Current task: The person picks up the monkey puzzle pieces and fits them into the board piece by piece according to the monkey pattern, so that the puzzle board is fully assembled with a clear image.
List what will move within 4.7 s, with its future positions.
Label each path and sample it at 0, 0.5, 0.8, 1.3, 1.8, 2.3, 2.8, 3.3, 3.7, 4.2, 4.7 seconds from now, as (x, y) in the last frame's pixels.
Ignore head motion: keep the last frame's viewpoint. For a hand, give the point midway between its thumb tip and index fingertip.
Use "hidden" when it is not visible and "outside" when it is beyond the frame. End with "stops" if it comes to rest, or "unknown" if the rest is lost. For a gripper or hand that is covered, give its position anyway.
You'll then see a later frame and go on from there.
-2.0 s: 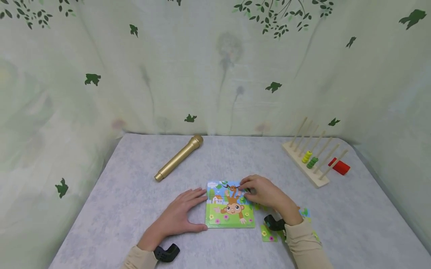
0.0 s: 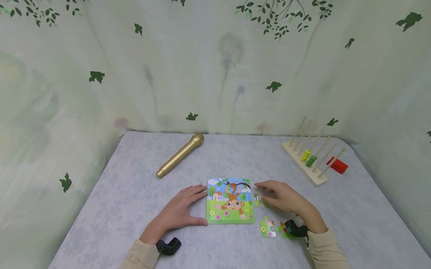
puzzle piece with house picture: (260, 200) (260, 200) (260, 200) (261, 200) (260, 199) (260, 198) (261, 197) (256, 195) (249, 193) (244, 192) (241, 192)
right hand: (252, 192) (252, 197) (253, 201) (253, 200) (253, 200) (254, 200) (254, 198) (250, 197) (245, 196) (238, 194) (234, 193)

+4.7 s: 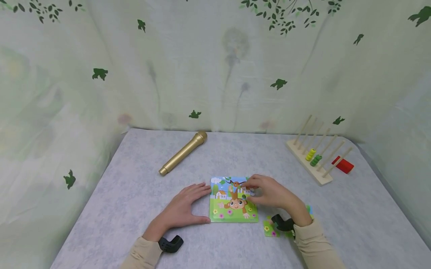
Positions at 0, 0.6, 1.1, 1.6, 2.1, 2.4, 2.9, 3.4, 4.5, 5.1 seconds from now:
puzzle piece with house picture: (244, 192) (238, 192) (233, 194) (225, 197) (221, 198) stops
right hand: (237, 193) (231, 194) (226, 194) (219, 198) (215, 200) (214, 200) (213, 201) (216, 200) (245, 198) (256, 196)

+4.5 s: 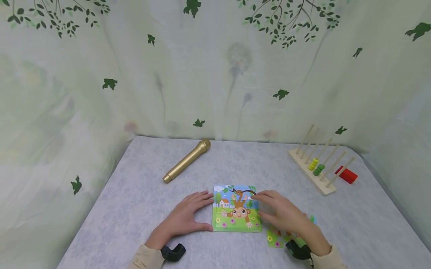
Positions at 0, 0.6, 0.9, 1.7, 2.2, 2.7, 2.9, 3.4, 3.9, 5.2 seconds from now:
puzzle piece with monkey body and eye: (286, 208) (286, 208) (286, 208) (286, 208) (286, 210) (286, 210) (286, 211) (285, 211) (285, 211) (266, 206)
right hand: (248, 205) (259, 204) (261, 204) (271, 205) (273, 207) (276, 208) (276, 208) (276, 208) (278, 208) (261, 203)

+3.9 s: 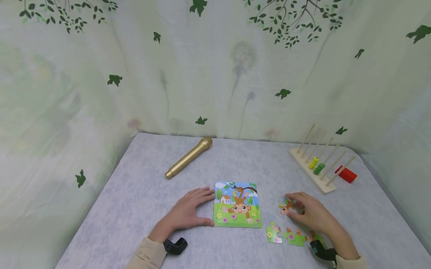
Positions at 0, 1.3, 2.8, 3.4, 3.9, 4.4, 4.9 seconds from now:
puzzle piece with monkey body and eye: (286, 207) (268, 201) (246, 201) (242, 202) (239, 202) stops
right hand: (279, 205) (262, 200) (240, 198) (235, 201) (232, 203) stops

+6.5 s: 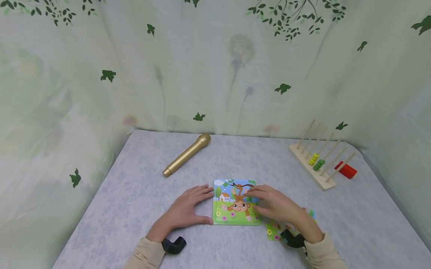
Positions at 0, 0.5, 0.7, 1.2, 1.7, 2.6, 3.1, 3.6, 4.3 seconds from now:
right hand: (242, 201) (256, 204) (260, 205) (270, 206) (276, 204) (291, 209) (295, 212) stops

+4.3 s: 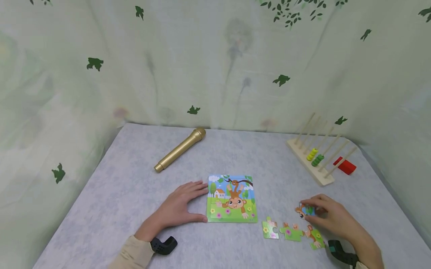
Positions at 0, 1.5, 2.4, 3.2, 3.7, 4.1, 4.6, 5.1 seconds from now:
puzzle piece with monkey ear and tree: (306, 211) (299, 207) (271, 193) (259, 194) (250, 195) (247, 197) stops
right hand: (296, 211) (290, 209) (265, 195) (252, 195) (245, 196) (240, 199) (237, 202) (236, 201)

